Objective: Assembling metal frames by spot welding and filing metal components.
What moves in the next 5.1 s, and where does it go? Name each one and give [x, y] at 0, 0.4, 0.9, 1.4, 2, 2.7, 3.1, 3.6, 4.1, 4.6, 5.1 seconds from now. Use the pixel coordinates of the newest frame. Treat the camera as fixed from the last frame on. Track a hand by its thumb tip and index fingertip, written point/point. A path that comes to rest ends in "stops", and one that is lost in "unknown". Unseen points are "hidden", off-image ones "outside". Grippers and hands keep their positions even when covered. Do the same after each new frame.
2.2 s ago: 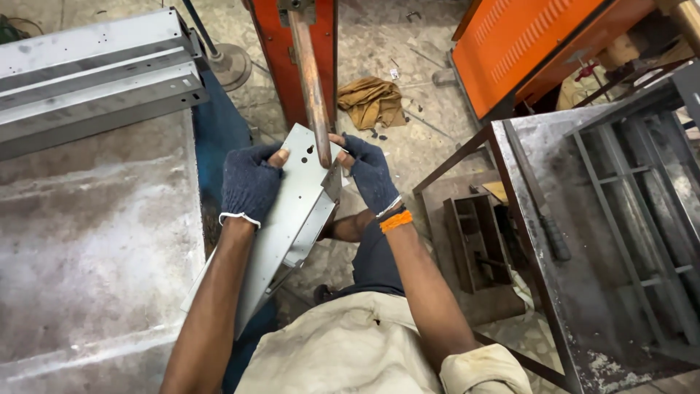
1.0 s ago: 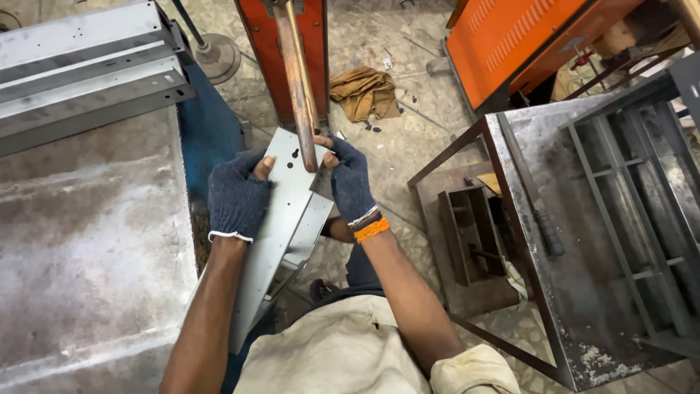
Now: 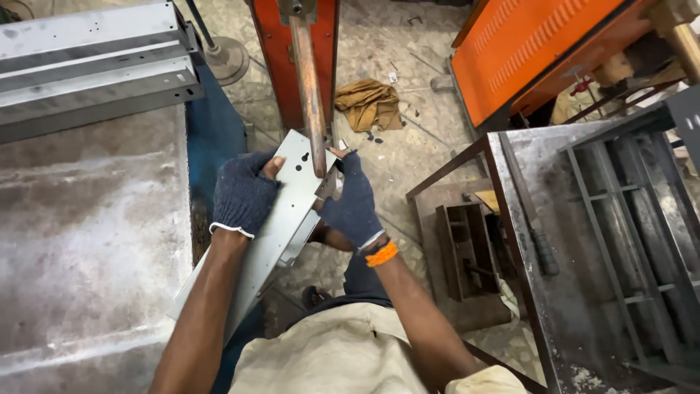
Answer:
grey sheet-metal frame: [269, 235] [268, 235] [263, 234] [277, 221] [275, 225] [246, 224] [239, 220] [255, 239] [273, 268] [313, 320] [372, 335]
small metal shim: hidden hidden hidden hidden hidden hidden hidden [345, 193] [352, 200] [385, 228] [388, 252]
left hand: [281, 156]/[276, 161] [281, 160]/[276, 160] [284, 161]/[281, 158] [287, 146]/[282, 148] [291, 140]/[288, 141] [280, 147]/[268, 152] [281, 148]/[269, 153] [286, 164]/[278, 167] [281, 192]/[272, 206] [374, 246]/[356, 223] [415, 261]/[398, 261]
right hand: [315, 189]/[333, 148] [310, 188]/[335, 153] [308, 190]/[335, 155] [335, 185]/[341, 137] [341, 192]/[348, 143] [327, 207]/[335, 162] [332, 210]/[335, 166] [339, 201]/[342, 174] [360, 206]/[360, 198] [396, 220]/[401, 217] [459, 318]/[455, 290]

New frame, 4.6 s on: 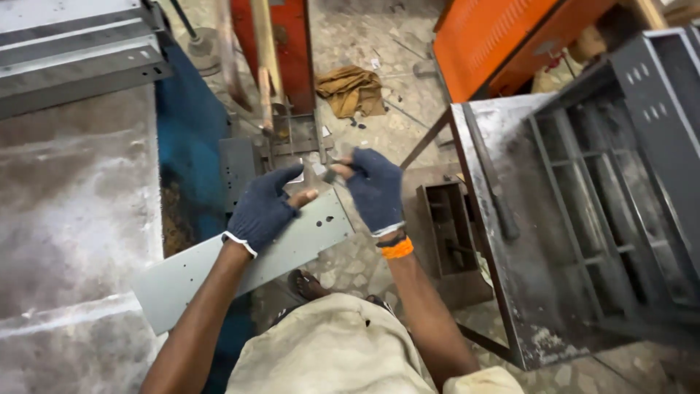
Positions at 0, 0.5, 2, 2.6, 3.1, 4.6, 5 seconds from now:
grey sheet-metal frame: [257, 260] [321, 279] [433, 255] [507, 248] [601, 221] [601, 191] [601, 191]
long flat file with dark handle: [489, 172] [489, 172] [489, 172] [489, 172] [489, 172] [491, 153] [406, 114]
small metal shim: [329, 173] [333, 197] [429, 134] [388, 120] [440, 144] [420, 140] [233, 141]
left hand: [314, 188]/[301, 170] [359, 203]/[346, 207] [444, 148]/[439, 152] [410, 124]/[416, 125] [452, 149]/[451, 155] [427, 146]/[433, 151] [240, 133]/[251, 140]
right hand: [339, 165]/[344, 162] [410, 263]/[407, 238] [467, 277]/[498, 293] [521, 234]/[560, 265] [610, 138]/[646, 157] [481, 199]/[487, 189] [427, 168]/[435, 160]

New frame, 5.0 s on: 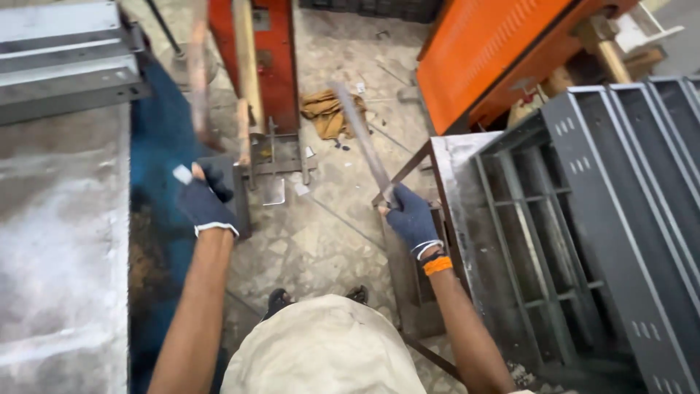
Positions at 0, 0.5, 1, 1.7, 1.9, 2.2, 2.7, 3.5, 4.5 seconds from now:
long flat file with dark handle: [366, 153] [209, 177] [201, 162] [148, 185] [229, 169] [148, 170] [178, 174] [196, 171] [174, 149]
small metal shim: [183, 174] [131, 146] [133, 144] [69, 164] [163, 153] [62, 152] [98, 157] [116, 152] [68, 132]
left hand: [191, 166]/[204, 173] [122, 138]/[152, 142] [144, 138]/[153, 156] [81, 160]/[99, 167] [170, 158]/[178, 175] [75, 144]/[99, 149] [100, 151]/[119, 158] [124, 148]/[118, 153] [67, 132]/[107, 142]
right hand: [387, 208]/[396, 200] [282, 204]/[278, 174] [260, 158]/[273, 156] [219, 168]/[242, 183] [301, 150]/[313, 156] [220, 148]/[235, 159] [240, 147]/[249, 160] [273, 162]/[282, 163] [265, 114]/[275, 127]

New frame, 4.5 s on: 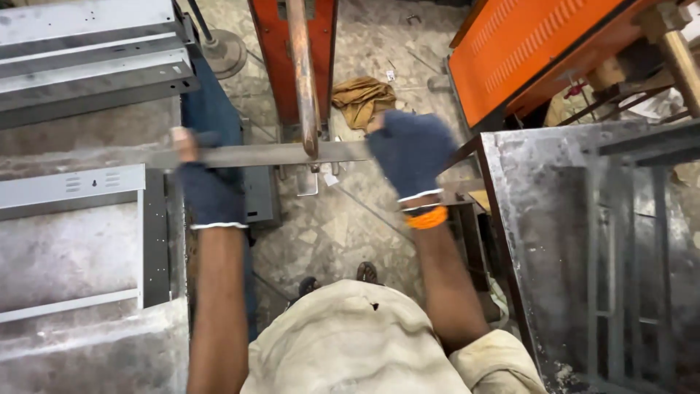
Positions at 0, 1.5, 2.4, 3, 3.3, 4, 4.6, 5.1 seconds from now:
grey sheet-metal frame: [79, 239] [79, 239] [79, 239] [79, 239] [79, 239] [79, 239] [40, 243] [81, 268]
long flat file with dark handle: [279, 154] [302, 161] [389, 226] [551, 215] [537, 195] [525, 208] stops
small metal shim: [177, 136] [204, 135] [326, 207] [482, 207] [456, 197] [328, 192] hidden hidden
left hand: [178, 136]/[209, 144] [200, 135]/[231, 147] [332, 212]/[328, 223] [490, 202]/[495, 210] [464, 200]/[467, 201] [336, 187]/[341, 202] [168, 216]/[162, 230] [264, 223]/[252, 224]
right hand: [381, 124]/[389, 137] [407, 125]/[409, 135] [455, 209]/[463, 216] [547, 253]/[554, 257] [534, 234]/[543, 234] [381, 197]/[388, 191] [282, 237]/[284, 225] [291, 230]/[297, 222]

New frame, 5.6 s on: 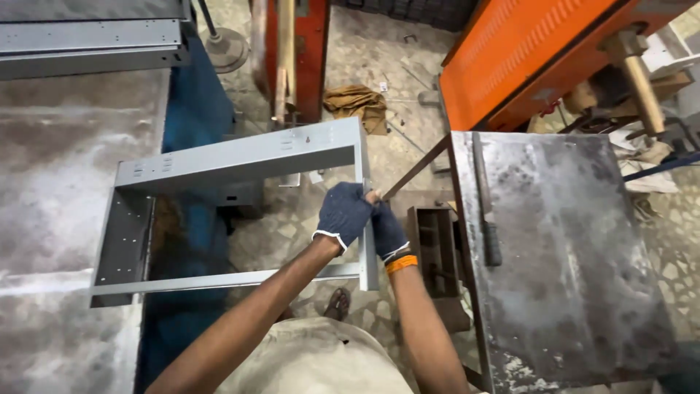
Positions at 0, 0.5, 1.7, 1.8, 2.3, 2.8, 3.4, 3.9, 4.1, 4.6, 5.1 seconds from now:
grey sheet-metal frame: [241, 213] [387, 225] [285, 177] [280, 171] [263, 143] [227, 131] [234, 130] [227, 132] [224, 130] [238, 134] [251, 145]
small metal shim: hidden hidden [278, 172] [251, 151] [252, 101] [257, 105] [263, 106] [261, 107] [259, 106] [262, 106] [266, 110]
left hand: [378, 192]/[369, 202] [349, 194]/[356, 203] [287, 167]/[304, 169] [262, 149]/[274, 165] [253, 108]/[251, 102] [260, 111]/[264, 102] [287, 123]/[275, 99] [285, 123]/[276, 99] [283, 121]/[275, 97] [286, 116]/[256, 71] [289, 122]/[272, 82]
right hand: [374, 198]/[357, 198] [368, 192]/[365, 181] [290, 165]/[337, 121] [295, 172]/[337, 123] [304, 160]/[334, 108] [297, 168]/[331, 105] [296, 165]/[331, 106] [291, 163]/[333, 108] [290, 162]/[333, 108] [293, 164]/[329, 106] [296, 166]/[331, 108]

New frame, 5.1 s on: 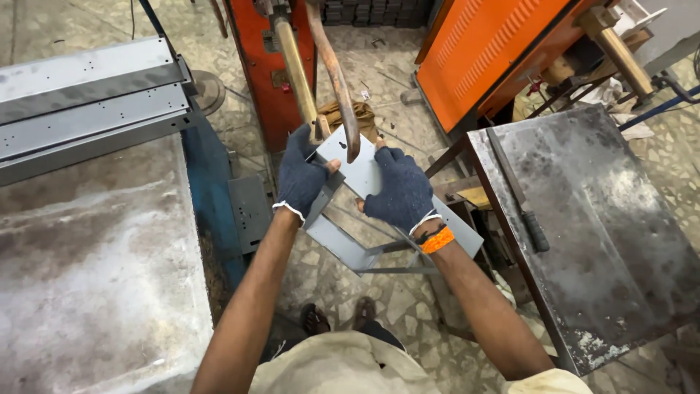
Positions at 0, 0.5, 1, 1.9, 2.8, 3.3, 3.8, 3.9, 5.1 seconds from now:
grey sheet-metal frame: [374, 206] [378, 206] [384, 202] [388, 209] [389, 210] stops
small metal shim: [311, 155] [312, 159] [311, 160] [314, 163] [317, 163] [318, 162] [321, 167] [323, 165] hidden
left hand: [338, 162]/[309, 127] [322, 158]/[324, 138] [320, 155]/[322, 139] [325, 158]/[326, 148] [329, 155]/[330, 146] [328, 153]/[330, 144] [337, 171]/[329, 151] [352, 191]/[328, 151] [368, 182]/[331, 154]
right hand: [360, 203]/[382, 140] [363, 204]/[381, 144] [366, 203]/[383, 138] [373, 205]/[391, 142] [370, 208]/[393, 144] stops

